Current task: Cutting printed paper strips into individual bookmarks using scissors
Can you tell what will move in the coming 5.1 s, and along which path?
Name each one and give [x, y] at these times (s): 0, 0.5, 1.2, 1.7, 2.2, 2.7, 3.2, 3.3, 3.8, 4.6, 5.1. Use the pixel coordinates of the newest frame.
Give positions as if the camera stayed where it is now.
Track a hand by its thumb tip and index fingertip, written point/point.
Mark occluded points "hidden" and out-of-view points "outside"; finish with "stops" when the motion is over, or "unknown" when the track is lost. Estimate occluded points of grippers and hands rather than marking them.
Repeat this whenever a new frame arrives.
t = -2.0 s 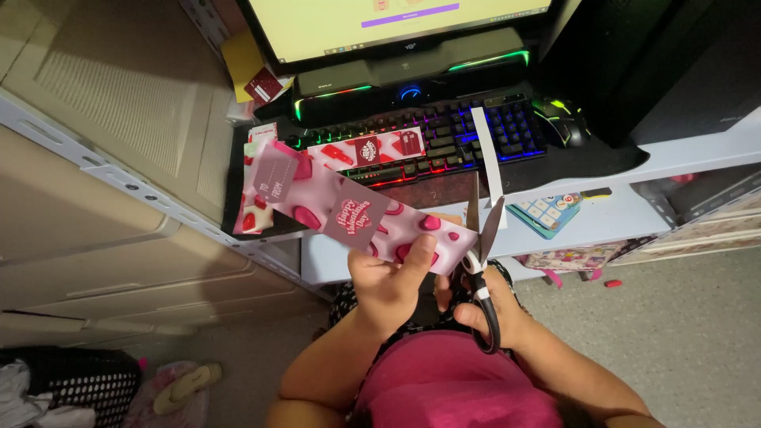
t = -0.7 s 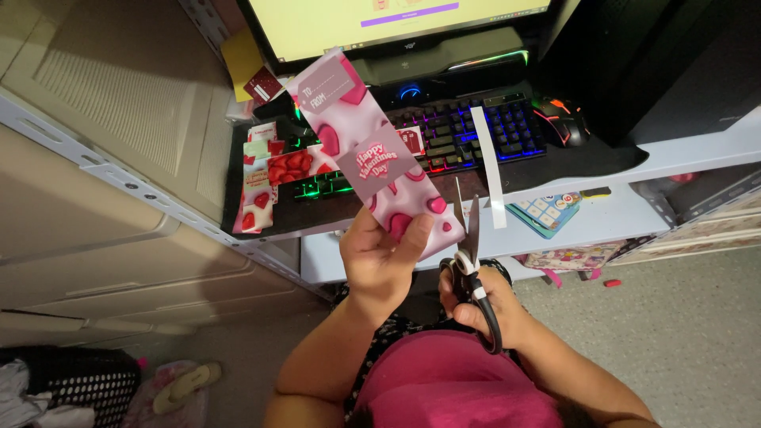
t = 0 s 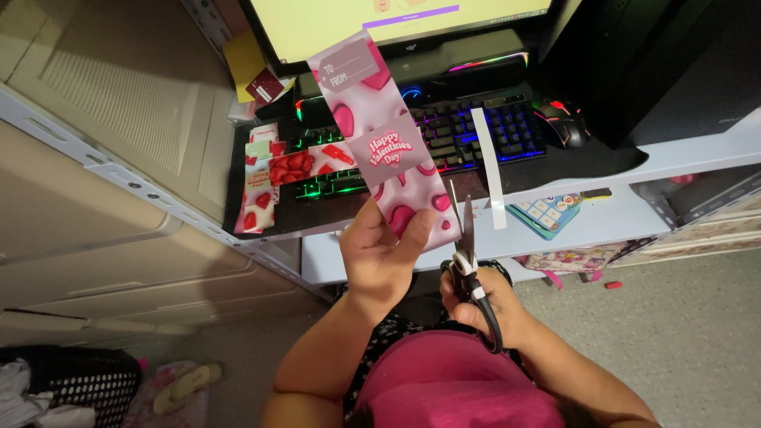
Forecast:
black and white scissors: [467, 269] [466, 271] [466, 272] [467, 272] [470, 263] [587, 206] [580, 205] [566, 206] [482, 253] [481, 264] [479, 263]
pink Valentine's bookmark: [388, 147] [397, 139] [399, 142] [399, 139] [401, 143] [472, 236] [465, 240] [461, 246] [435, 277] [437, 315] [438, 313]
left hand: [429, 215]/[418, 208] [430, 214]/[414, 227] [431, 216]/[413, 232] [432, 216]/[415, 230] [432, 213]/[409, 231] [450, 276]/[446, 266] [447, 288]/[448, 273] [466, 290]/[461, 261] [462, 239]/[456, 246] [468, 237]/[459, 246] [467, 235]/[459, 246]
right hand: [456, 311]/[451, 302] [455, 311]/[454, 303] [454, 310]/[458, 308] [454, 310]/[461, 307] [460, 306]/[441, 298] [495, 219]/[510, 205] [492, 222]/[507, 211] [477, 226]/[492, 217] [453, 294]/[459, 291] [453, 307]/[447, 304] [450, 303]/[446, 300]

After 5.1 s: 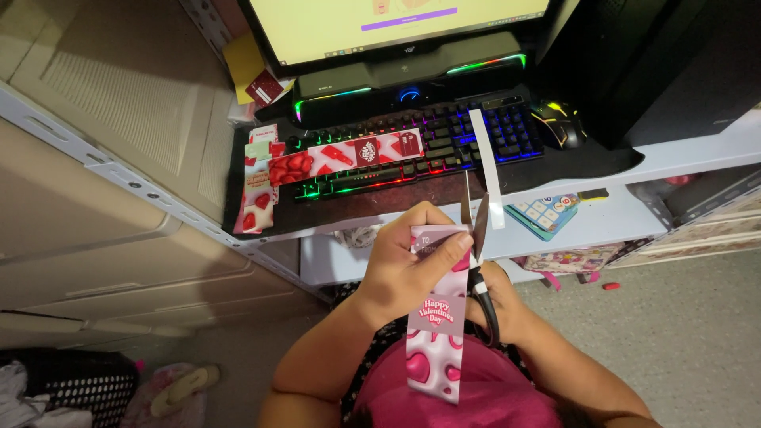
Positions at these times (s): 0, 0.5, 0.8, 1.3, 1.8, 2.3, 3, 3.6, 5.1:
black and white scissors: [477, 262] [474, 259] [474, 259] [474, 259] [479, 253] [480, 250] [477, 249] [470, 252] [557, 207]
pink Valentine's bookmark: [436, 310] [434, 307] [433, 307] [433, 307] [439, 301] [435, 280] [419, 272] [399, 259] [410, 228]
left hand: [465, 233]/[457, 245] [463, 233]/[451, 244] [464, 233]/[452, 243] [463, 231]/[453, 243] [460, 235]/[451, 242] [436, 250]/[422, 270] [423, 245]/[404, 264] [401, 234]/[401, 238] [449, 253]/[432, 249]
right hand: [448, 302]/[444, 299] [445, 298]/[441, 295] [444, 296]/[441, 296] [445, 297]/[442, 296] [449, 291]/[447, 292] [446, 282]/[454, 290] [451, 285]/[450, 289] [452, 286]/[458, 290] [471, 229]/[489, 220]

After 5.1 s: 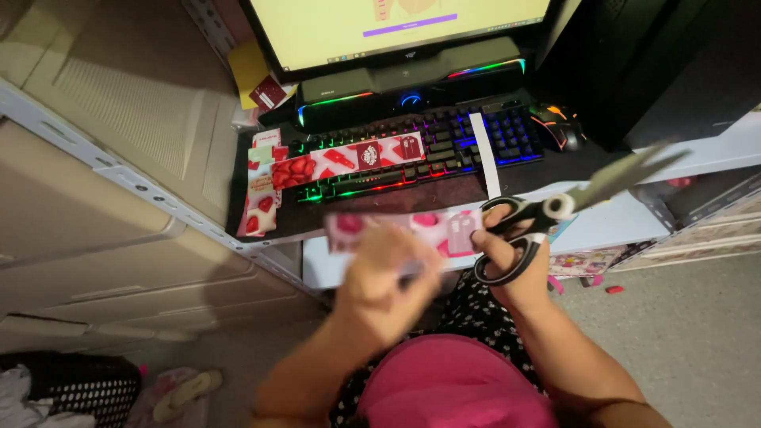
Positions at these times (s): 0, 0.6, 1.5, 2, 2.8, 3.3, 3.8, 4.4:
black and white scissors: [555, 209] [490, 245] [480, 265] [479, 263] [479, 262] [477, 259] [473, 258] [470, 258]
pink Valentine's bookmark: [410, 231] [364, 237] [362, 253] [363, 252] [363, 251] [363, 250] [357, 227] [356, 209]
left hand: [448, 255]/[432, 251] [424, 243]/[426, 256] [431, 250]/[417, 243] [436, 251]/[420, 249] [442, 256]/[423, 242] [433, 250]/[414, 232] [419, 247]/[407, 237] [414, 245]/[393, 222]
right hand: [471, 232]/[488, 222] [456, 290]/[438, 273] [451, 302]/[442, 289] [452, 300]/[442, 288] [452, 300]/[441, 290] [453, 298]/[446, 298] stops

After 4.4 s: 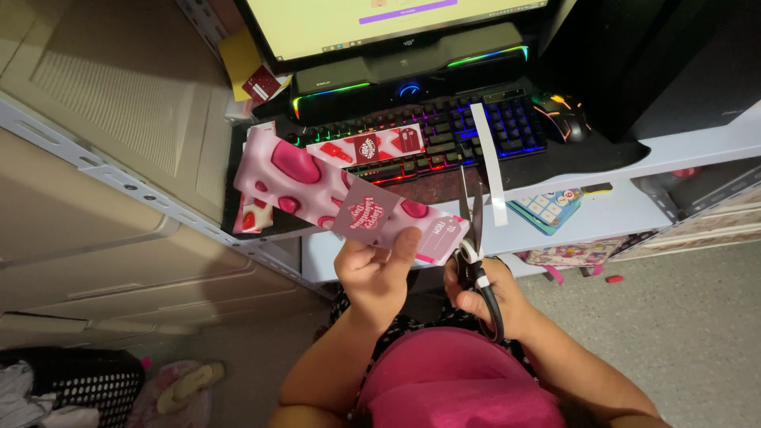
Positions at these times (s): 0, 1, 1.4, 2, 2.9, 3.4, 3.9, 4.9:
black and white scissors: [471, 254] [467, 262] [465, 262] [470, 254] [529, 204] [535, 217] [503, 244] [513, 222]
pink Valentine's bookmark: [354, 204] [361, 164] [371, 148] [377, 139] [410, 158] [422, 195] [395, 264] [219, 214]
left hand: [414, 241]/[392, 218] [407, 217]/[396, 216] [412, 211]/[394, 226] [415, 205]/[393, 229] [438, 200]/[425, 198] [402, 193]/[392, 188] [408, 280]/[411, 243] [429, 325]/[464, 271]
right hand: [453, 297]/[449, 296] [450, 299]/[456, 304] [449, 298]/[455, 304] [456, 292]/[451, 293] [450, 225]/[468, 213] [465, 242]/[482, 232] [461, 283]/[466, 265] [466, 262]/[474, 251]

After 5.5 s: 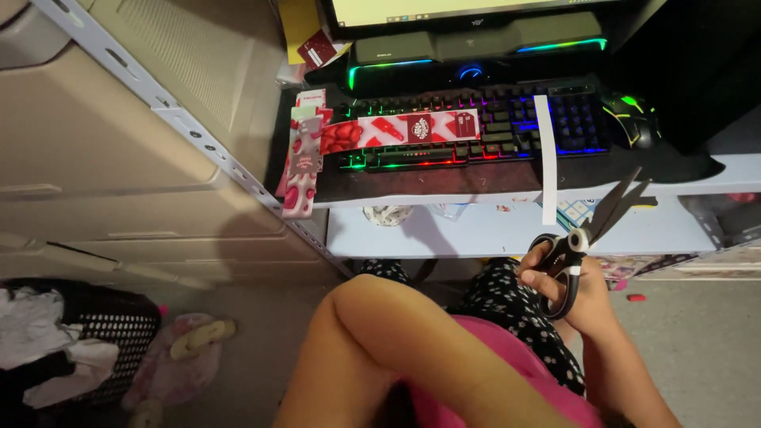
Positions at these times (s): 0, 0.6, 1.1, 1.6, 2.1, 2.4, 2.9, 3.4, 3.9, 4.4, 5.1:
black and white scissors: [577, 241] [595, 242] [579, 230] [572, 231] [552, 233] [525, 229] [578, 196] [514, 247] [509, 254] [498, 260] [500, 256]
red hearts Valentine's bookmark: [340, 137] [340, 137] [348, 134] [337, 148] [381, 109] [390, 66] [512, 133] [447, 106] [445, 137] [419, 201] [414, 208]
left hand: [595, 358]/[611, 338] [520, 282]/[565, 296] [348, 168]/[351, 110] [335, 153]/[334, 113] [345, 113]/[350, 92] [355, 94]/[360, 83] [480, 227]/[481, 183] [463, 216]/[445, 170] [477, 219]/[463, 171] [499, 250]/[475, 223] [496, 246]/[475, 222]
right hand: [515, 275]/[524, 265] [540, 262]/[544, 271] [528, 251]/[542, 245] [526, 252]/[539, 247] [513, 260]/[524, 252] [494, 260]/[501, 254] [485, 214]/[506, 202] [489, 286]/[483, 276] [497, 305]/[471, 275] [482, 308]/[458, 250] [476, 302]/[452, 252]

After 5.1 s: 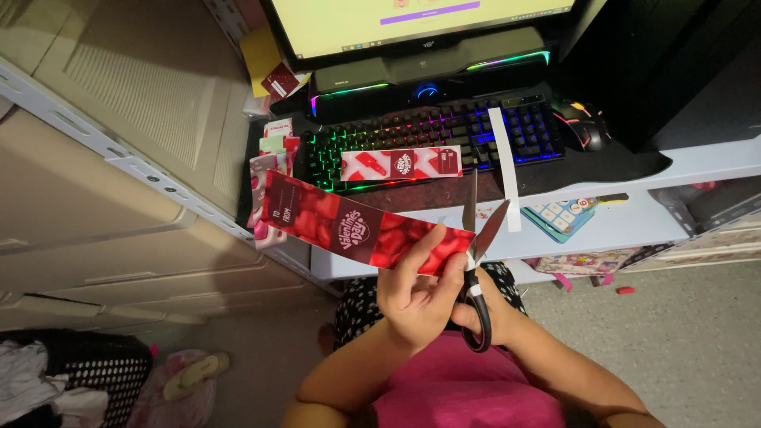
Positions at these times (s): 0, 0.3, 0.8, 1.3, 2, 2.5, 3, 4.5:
red hearts Valentine's bookmark: [363, 229] [362, 231] [362, 229] [363, 226] [368, 210] [370, 202] [370, 205] [373, 194]
right hand: [451, 311]/[425, 264] [450, 309]/[422, 265] [449, 308]/[421, 267] [452, 303]/[423, 268] [457, 301]/[426, 273] [460, 301]/[426, 280] [461, 302]/[428, 289] [461, 303]/[431, 291]

